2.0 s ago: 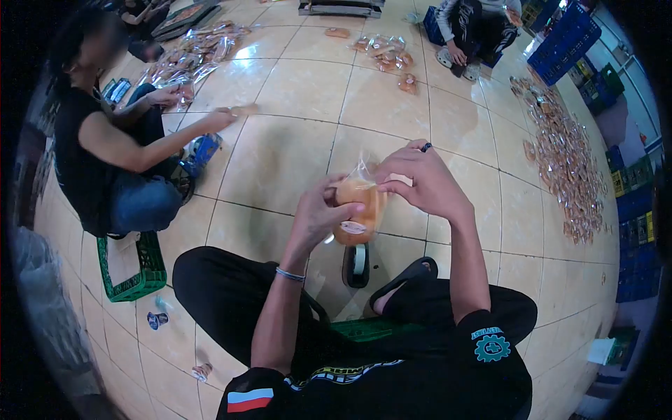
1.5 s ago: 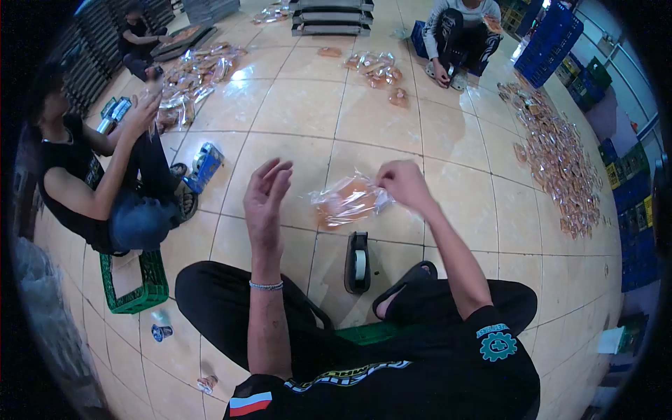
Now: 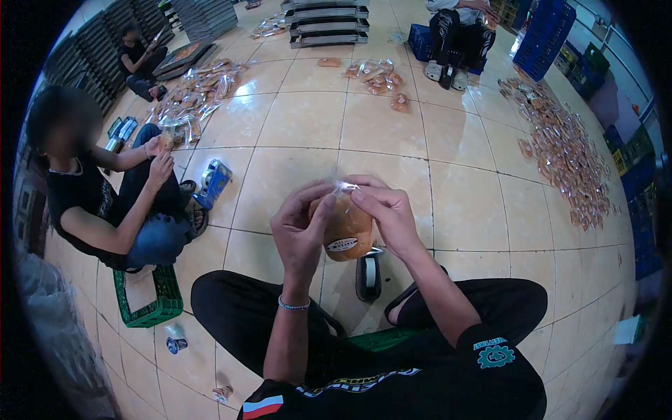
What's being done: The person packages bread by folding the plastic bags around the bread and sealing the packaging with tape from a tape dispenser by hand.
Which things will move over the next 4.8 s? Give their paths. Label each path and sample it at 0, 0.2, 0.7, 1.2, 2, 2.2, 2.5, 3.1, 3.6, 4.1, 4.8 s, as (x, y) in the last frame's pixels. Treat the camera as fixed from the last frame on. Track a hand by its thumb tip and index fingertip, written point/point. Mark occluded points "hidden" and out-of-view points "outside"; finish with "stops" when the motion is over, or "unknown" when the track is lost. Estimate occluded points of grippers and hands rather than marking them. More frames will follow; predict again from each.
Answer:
bagged bread with white oval label: (346, 226) (348, 228) (352, 223) (350, 229) (346, 232) (347, 228) (341, 218) (318, 221) (330, 233) (342, 227) hidden
left hand: (326, 195)/(328, 187) (326, 197)/(326, 189) (337, 204)/(337, 203) (338, 203)/(333, 201) (331, 204)/(328, 210) (328, 201)/(324, 197) (348, 228)/(336, 202) (326, 223)/(313, 198) (337, 232)/(327, 204) (332, 227)/(341, 208) (338, 219)/(324, 179)
right hand: (357, 191)/(344, 184) (353, 190)/(343, 185) (352, 199)/(353, 193) (351, 207)/(350, 196) (346, 205)/(346, 206) (349, 223)/(344, 199) (374, 215)/(376, 206) (365, 246)/(366, 241) (345, 209)/(343, 192) (350, 205)/(348, 193) (395, 195)/(406, 189)

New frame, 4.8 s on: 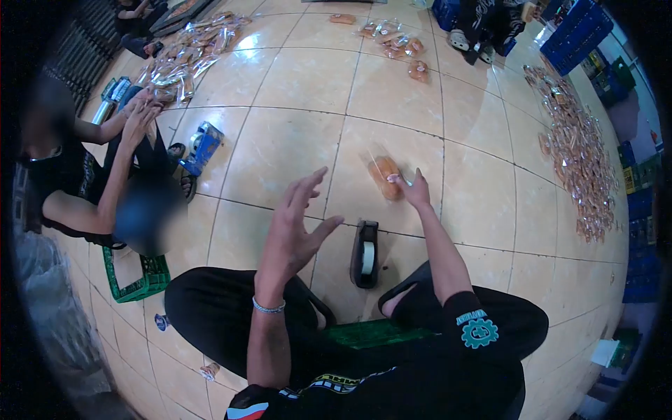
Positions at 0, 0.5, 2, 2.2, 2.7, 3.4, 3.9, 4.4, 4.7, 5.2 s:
bagged bread with white oval label: (384, 176) (337, 193) (332, 208) (332, 210) (340, 236) (343, 243) (341, 250) (355, 228) (343, 232) (342, 225)
left hand: (338, 218)/(324, 166) (343, 196)/(318, 168) (327, 203)/(304, 160) (321, 204)/(301, 164) (318, 209)/(318, 193) (320, 216)/(316, 213) (325, 214)/(316, 207) (328, 208)/(327, 208) (323, 197)/(324, 197) (346, 236)/(329, 191)
right hand: (404, 174)/(416, 169) (361, 208)/(363, 178) (359, 186)/(381, 142) (342, 194)/(356, 150) (359, 198)/(344, 185) (343, 207)/(346, 201) (341, 215)/(339, 201) (351, 207)/(361, 201) (344, 198)/(349, 199) (377, 195)/(375, 182)

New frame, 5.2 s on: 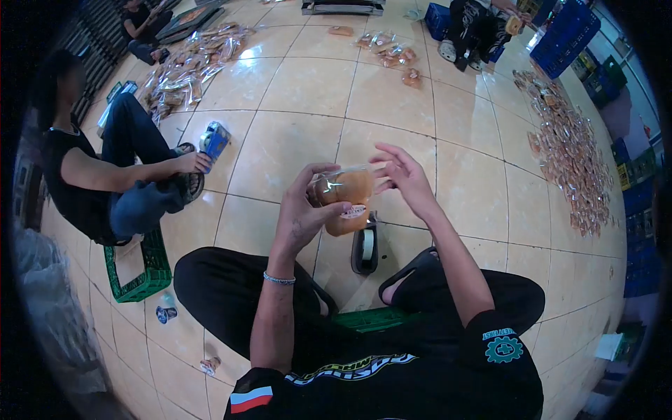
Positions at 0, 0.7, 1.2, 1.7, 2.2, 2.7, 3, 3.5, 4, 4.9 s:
bagged bread with white oval label: (345, 199) (322, 187) (316, 188) (310, 190) (335, 207) (346, 205) (352, 204) hidden hidden hidden
left hand: (350, 204)/(335, 167) (333, 186)/(312, 159) (325, 186)/(306, 161) (321, 188)/(302, 158) (345, 210)/(340, 174) (338, 208)/(348, 181) (348, 218)/(350, 161) (358, 207)/(351, 171) (354, 219)/(349, 188) (325, 299)/(320, 248)
right hand: (376, 173)/(373, 165) (364, 228)/(365, 224) (364, 197)/(366, 196) (361, 194)/(362, 190) (350, 179)/(349, 165) (357, 180)/(353, 169) (368, 209)/(360, 188) (488, 175)/(480, 168) (357, 228)/(381, 199) (357, 228)/(385, 204)

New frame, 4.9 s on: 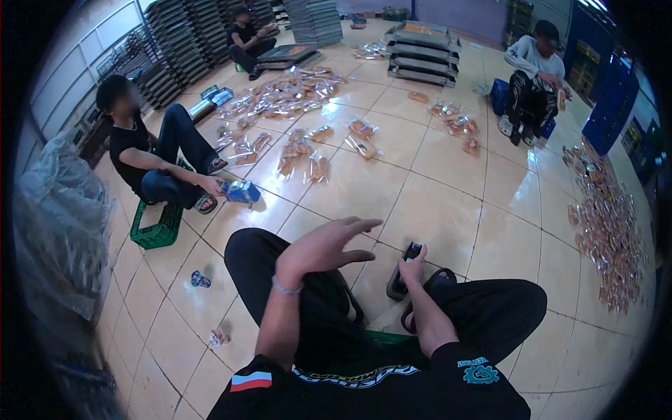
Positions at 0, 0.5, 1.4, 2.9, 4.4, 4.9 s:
black tape dispenser: (404, 271) (404, 271) (342, 235) (288, 212) stops
bagged filled bread with blue label: (361, 147) (361, 147) (361, 147) (361, 147) (290, 166) (276, 172)
bagged long bread rolls: (317, 167) (317, 167) (317, 167) (319, 170) (268, 144) (268, 144)
left hand: (368, 256)/(375, 219) (182, 276)/(186, 275) (216, 219)/(217, 222) (240, 125)/(242, 127) (262, 149)/(269, 129) (253, 159)/(266, 151)
right hand: (400, 257)/(428, 242) (392, 268)/(420, 255) (328, 231)/(354, 219) (312, 175)/(323, 174) (269, 150)/(276, 139) (247, 146)/(261, 138)

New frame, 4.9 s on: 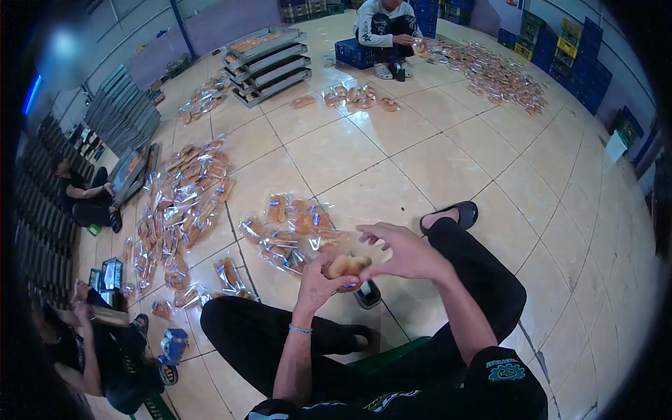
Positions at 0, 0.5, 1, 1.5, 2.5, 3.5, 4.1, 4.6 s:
bagged filled bread with blue label: (346, 268) (342, 264) (353, 266) (346, 262) (351, 257) (293, 234) (299, 234) (311, 238)
left hand: (356, 275)/(344, 254) (339, 266)/(330, 245) (341, 261)/(321, 237) (325, 255)/(304, 229) (288, 262)/(266, 231) (250, 209)/(207, 192) (275, 224)/(228, 198) (298, 227)/(277, 201)
right hand: (363, 265)/(361, 236) (349, 232)/(351, 218) (350, 237)/(353, 226) (337, 249)/(343, 221) (300, 249)/(293, 222) (276, 218)/(282, 175) (280, 204)/(280, 166) (297, 195)/(299, 176)

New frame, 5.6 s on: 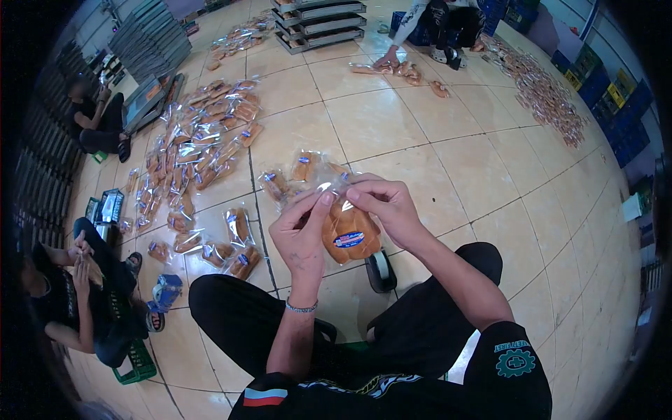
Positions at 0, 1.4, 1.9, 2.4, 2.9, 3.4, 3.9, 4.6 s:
black tape dispenser: (380, 270) (380, 270) (380, 270) (380, 270) (380, 270) (372, 269) (345, 298) (345, 298)
bagged filled bread with blue label: (350, 231) (361, 218) (353, 224) (338, 228) (347, 235) (293, 213) (284, 213) (280, 215)
left hand: (327, 196)/(326, 186) (350, 207)/(342, 201) (339, 211)/(334, 214) (312, 202)/(309, 202) (337, 224)/(335, 202) (295, 204)/(273, 184) (283, 205)/(260, 185) (279, 207)/(258, 186)
right hand: (352, 194)/(343, 193) (362, 202)/(359, 190) (357, 205)/(365, 199) (373, 206)/(378, 196) (346, 225)/(344, 199) (362, 277)/(383, 255) (346, 284)/(348, 284) (338, 254)/(339, 253)

